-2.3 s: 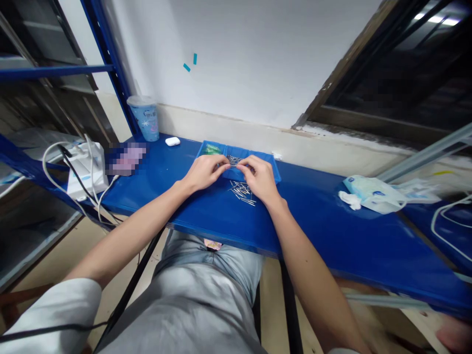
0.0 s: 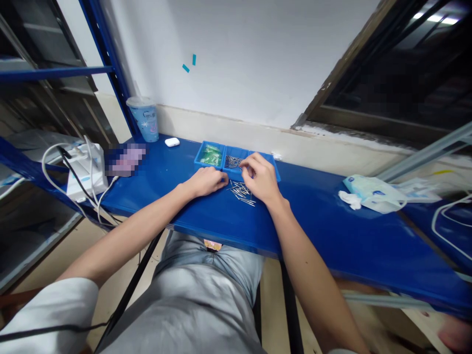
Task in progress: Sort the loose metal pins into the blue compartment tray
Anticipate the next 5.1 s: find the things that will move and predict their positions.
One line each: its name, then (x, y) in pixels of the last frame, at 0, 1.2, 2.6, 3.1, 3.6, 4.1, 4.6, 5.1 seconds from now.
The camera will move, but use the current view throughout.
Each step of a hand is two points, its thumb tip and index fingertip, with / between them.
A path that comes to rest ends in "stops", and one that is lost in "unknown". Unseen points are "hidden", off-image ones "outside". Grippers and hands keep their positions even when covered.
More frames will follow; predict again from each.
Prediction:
thin metal pin: hidden (234, 168) (233, 169) (272, 144) hidden hidden hidden hidden
left hand: (226, 183)/(225, 184) (232, 178)/(230, 178) (232, 171)/(231, 175) (229, 175)/(230, 177) (225, 185)/(225, 185) (230, 172)/(230, 173) stops
right hand: (246, 168)/(239, 170) (239, 170)/(235, 171) (237, 167)/(236, 173) (279, 149)/(276, 149) (274, 153)/(267, 150) (237, 173)/(234, 173) (234, 171)/(232, 174) (234, 173)/(231, 176)

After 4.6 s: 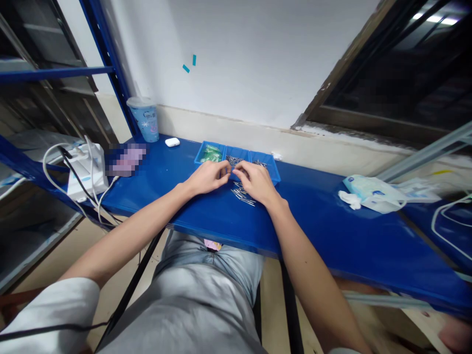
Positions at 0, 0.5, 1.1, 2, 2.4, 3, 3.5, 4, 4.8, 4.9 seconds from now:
thin metal pin: (232, 170) (232, 172) (233, 170) (248, 159) (282, 140) hidden hidden hidden hidden hidden
left hand: (229, 176)/(230, 176) (231, 173)/(231, 173) (232, 172)/(231, 175) (229, 170)/(228, 174) (231, 184)/(231, 182) (230, 190)/(230, 192) (231, 175)/(231, 177) (231, 171)/(232, 170) (230, 175)/(231, 175) (229, 175)/(231, 175)
right hand: (234, 171)/(232, 174) (234, 173)/(232, 176) (235, 170)/(234, 176) (251, 159)/(248, 163) (287, 148)/(283, 150) (252, 158)/(248, 163) (238, 168)/(236, 173) (238, 169)/(235, 173) (235, 172)/(230, 167) (233, 171)/(230, 166)

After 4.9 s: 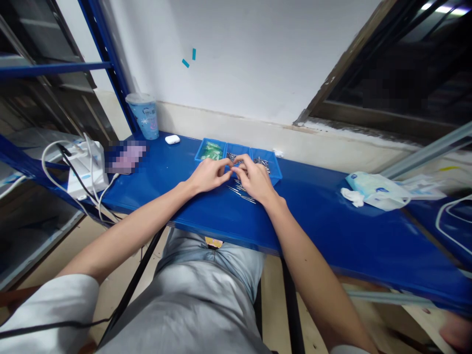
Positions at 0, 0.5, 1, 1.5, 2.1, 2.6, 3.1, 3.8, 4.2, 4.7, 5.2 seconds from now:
thin metal pin: (232, 168) (233, 168) (234, 166) (238, 164) (237, 163) (252, 155) (289, 135) hidden hidden hidden hidden
left hand: (230, 172)/(232, 173) (229, 170)/(232, 169) (233, 168)/(231, 170) (234, 166)/(231, 170) (233, 165)/(231, 169) (230, 161)/(228, 166) (233, 174)/(233, 176) (228, 185)/(229, 188) (233, 176)/(231, 177) (232, 169)/(230, 171) (232, 170)/(230, 172)
right hand: (234, 168)/(231, 163) (233, 171)/(230, 172) (237, 167)/(234, 170) (241, 163)/(239, 165) (243, 161)/(240, 165) (256, 154)/(253, 159) (295, 145)/(288, 141) (255, 155)/(250, 158) (242, 164)/(239, 167) (239, 168)/(239, 171) (240, 169)/(238, 172)

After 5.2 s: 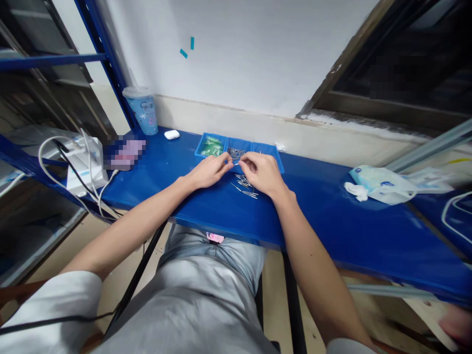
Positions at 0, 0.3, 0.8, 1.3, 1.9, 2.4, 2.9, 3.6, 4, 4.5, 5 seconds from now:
thin metal pin: (237, 164) (236, 164) (236, 163) (236, 162) (236, 162) (238, 159) (238, 159) (238, 159) (239, 159) (277, 132) hidden
left hand: (233, 165)/(231, 167) (233, 165)/(231, 167) (232, 163)/(230, 165) (233, 162)/(230, 165) (236, 165)/(232, 169) (235, 161)/(232, 165) (234, 160)/(231, 165) (234, 161)/(232, 165) (234, 159)/(231, 164) (233, 163)/(233, 166) (232, 185)/(233, 187)
right hand: (241, 164)/(239, 167) (241, 164)/(239, 166) (240, 165)/(238, 166) (240, 163)/(239, 166) (238, 163)/(236, 164) (241, 158)/(240, 164) (242, 158)/(240, 165) (242, 158)/(239, 163) (244, 156)/(242, 159) (283, 139)/(278, 140) (270, 142)/(271, 156)

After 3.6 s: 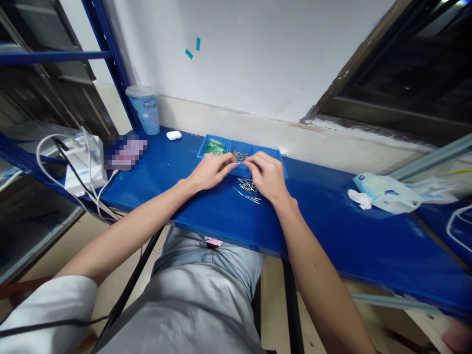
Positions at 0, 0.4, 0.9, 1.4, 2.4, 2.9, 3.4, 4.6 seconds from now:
thin metal pin: (241, 162) (241, 162) (282, 137) hidden hidden hidden hidden hidden
left hand: (237, 165)/(235, 168) (236, 163)/(234, 167) (236, 167)/(235, 169) (233, 188)/(234, 190) (237, 166)/(236, 171) (236, 167)/(236, 170) (235, 169)/(233, 175) (235, 168)/(234, 175)
right hand: (245, 162)/(242, 167) (248, 159)/(245, 162) (288, 144)/(283, 145) (274, 147)/(274, 160) (243, 164)/(241, 171) stops

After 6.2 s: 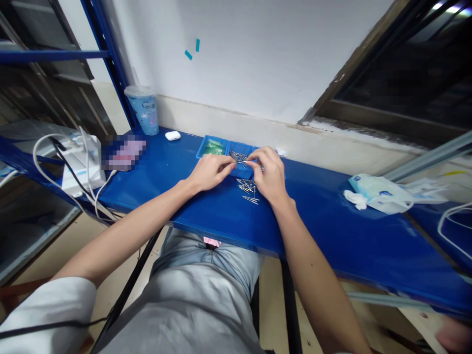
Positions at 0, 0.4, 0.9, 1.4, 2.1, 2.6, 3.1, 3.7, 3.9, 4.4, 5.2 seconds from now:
thin metal pin: (242, 162) (288, 140) hidden hidden hidden hidden hidden hidden hidden hidden hidden
left hand: (234, 165)/(235, 170) (235, 176)/(238, 177) (236, 181)/(235, 181) (236, 181)/(234, 181) (234, 171)/(234, 169) (237, 167)/(238, 169) (237, 170)/(238, 171) (234, 167)/(237, 167) (236, 166)/(235, 168) (235, 165)/(234, 168) (235, 162)/(232, 166)
right hand: (248, 159)/(247, 164) (297, 147)/(288, 145) (297, 147)/(288, 146) (248, 162)/(241, 161) (243, 167)/(239, 169) (243, 166)/(240, 171) (237, 166)/(241, 177) (238, 168)/(234, 168) (240, 166)/(236, 170) (241, 165)/(237, 167) (245, 162)/(244, 164)

